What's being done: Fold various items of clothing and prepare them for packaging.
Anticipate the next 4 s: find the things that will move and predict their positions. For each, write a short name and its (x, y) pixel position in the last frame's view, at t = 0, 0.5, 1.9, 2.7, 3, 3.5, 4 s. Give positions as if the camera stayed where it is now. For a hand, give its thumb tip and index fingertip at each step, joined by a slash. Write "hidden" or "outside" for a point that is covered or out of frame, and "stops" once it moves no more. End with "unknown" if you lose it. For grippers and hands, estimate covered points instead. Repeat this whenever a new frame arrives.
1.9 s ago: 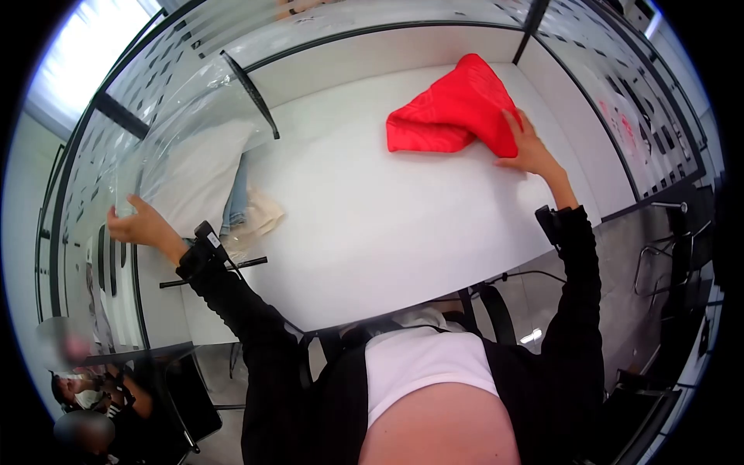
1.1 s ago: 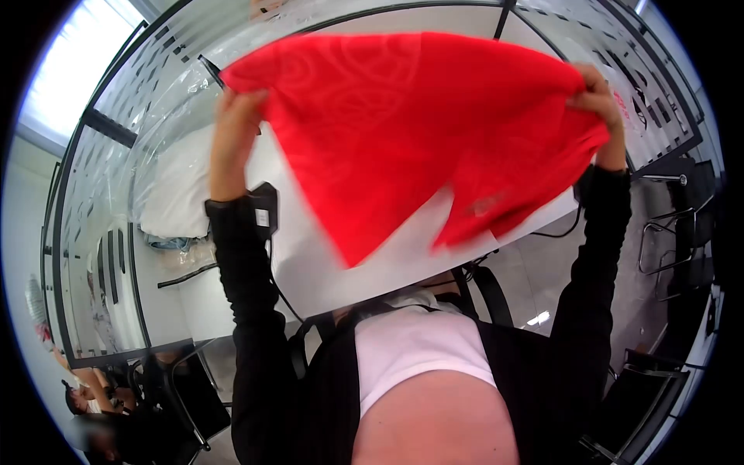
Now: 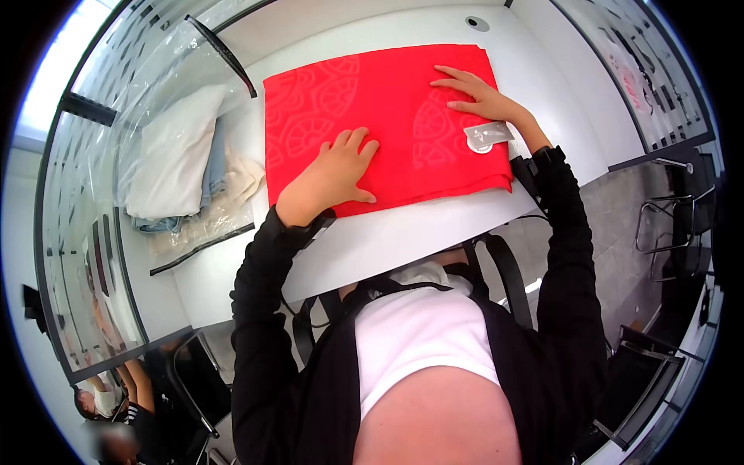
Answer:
red patterned cloth: (387, 126) (385, 125) (386, 121) (393, 161) (401, 160) (394, 164) (330, 121)
left hand: (369, 198)/(373, 144) (364, 199)/(370, 153) (239, 144)/(233, 123) (277, 187)/(255, 152) (275, 212)/(260, 196) (241, 186)/(230, 168) (43, 237)/(34, 219)
right hand: (451, 105)/(435, 84) (482, 87)/(469, 85) (530, 72)/(520, 54) (557, 98)/(546, 69) (552, 118)/(547, 94) (547, 80)/(532, 68) unknown

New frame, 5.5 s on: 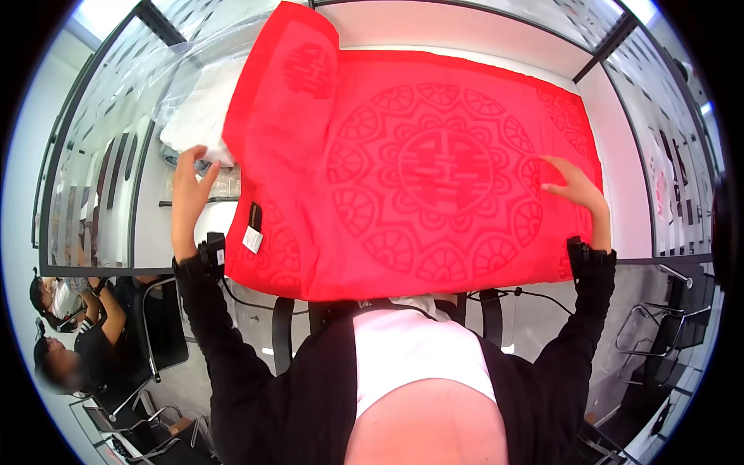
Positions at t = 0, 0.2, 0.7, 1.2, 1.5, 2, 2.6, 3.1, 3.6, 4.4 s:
red patterned cloth: (424, 174) (428, 177) (431, 172) (426, 157) (422, 148) (417, 149) (418, 152) (420, 149) (423, 146) (428, 154)
left hand: (217, 164)/(206, 149) (237, 211)/(219, 197) (246, 230)/(237, 221) (240, 211)/(229, 204) (242, 207)/(232, 201) (244, 235)/(226, 217) (250, 242)/(225, 241) (255, 234)/(231, 231) (257, 231)/(234, 228) (256, 231)/(235, 221)
right hand: (543, 189)/(542, 156) (536, 211)/(536, 162) (532, 194)/(532, 144) (528, 151)/(524, 108) (528, 133)/(520, 97) (558, 187)/(557, 164) (568, 226)/(591, 220) (570, 219)/(594, 223) (572, 219)/(593, 223) (595, 240)/(605, 245)

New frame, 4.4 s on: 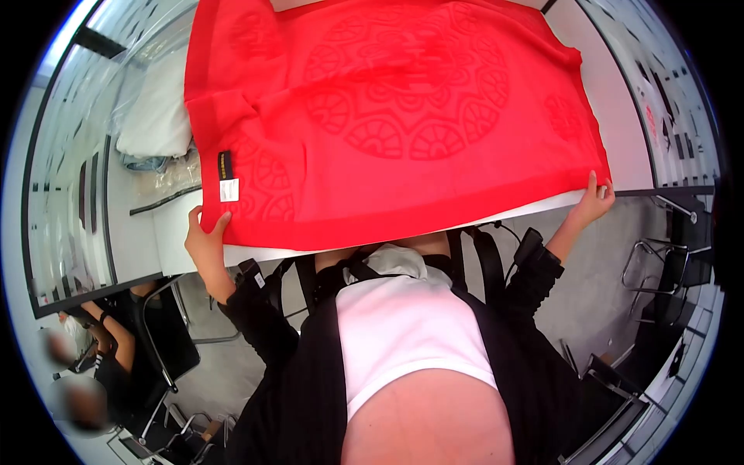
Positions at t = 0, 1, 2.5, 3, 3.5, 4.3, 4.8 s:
red patterned cloth: (395, 99) (410, 93) (394, 97) (389, 102) (403, 111) (446, 56) (458, 155)
left hand: (225, 214)/(203, 209) (413, 141)/(413, 121) (425, 136)/(424, 115) (424, 176)/(431, 143) (439, 261)/(461, 237) (403, 219)/(410, 213) (166, 270)/(132, 277)
right hand: (593, 170)/(604, 176) (504, 140)/(499, 122) (445, 164)/(442, 122) (457, 145)/(453, 114) (495, 108)/(465, 100) unknown

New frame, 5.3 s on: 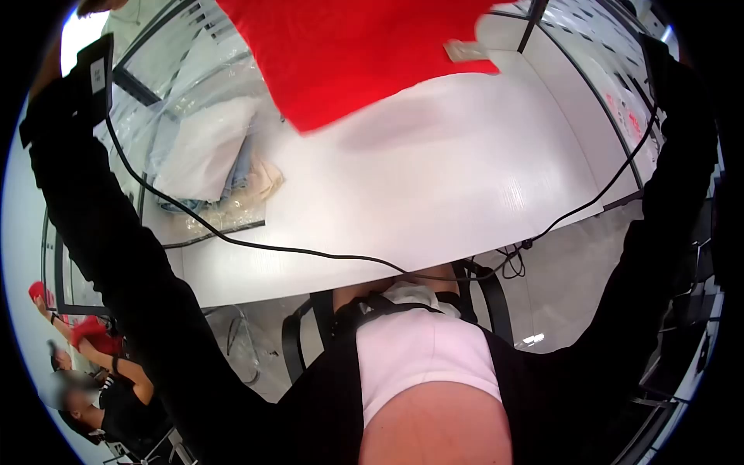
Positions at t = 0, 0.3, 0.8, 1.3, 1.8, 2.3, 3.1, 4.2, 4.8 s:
red patterned cloth: (355, 46) (323, 9) (409, 135) outside (399, 215) (400, 140) (400, 150) (397, 169) (391, 168)

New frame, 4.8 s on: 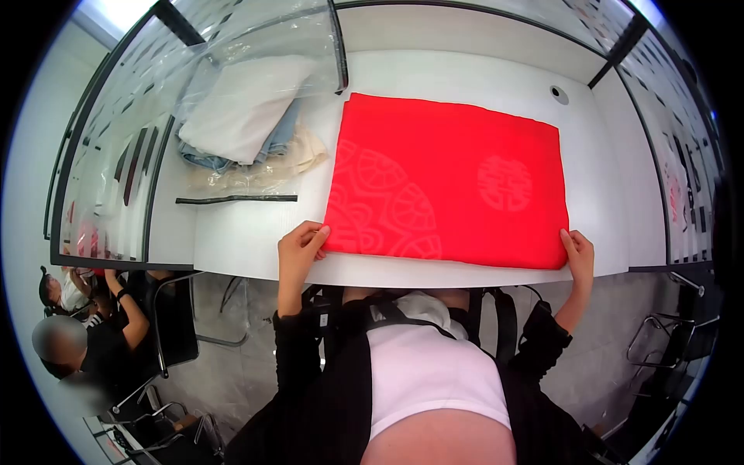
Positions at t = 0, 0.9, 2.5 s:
red patterned cloth: (451, 180) (451, 180) (540, 54)
left hand: (327, 228)/(326, 232) (327, 233)/(326, 235) outside

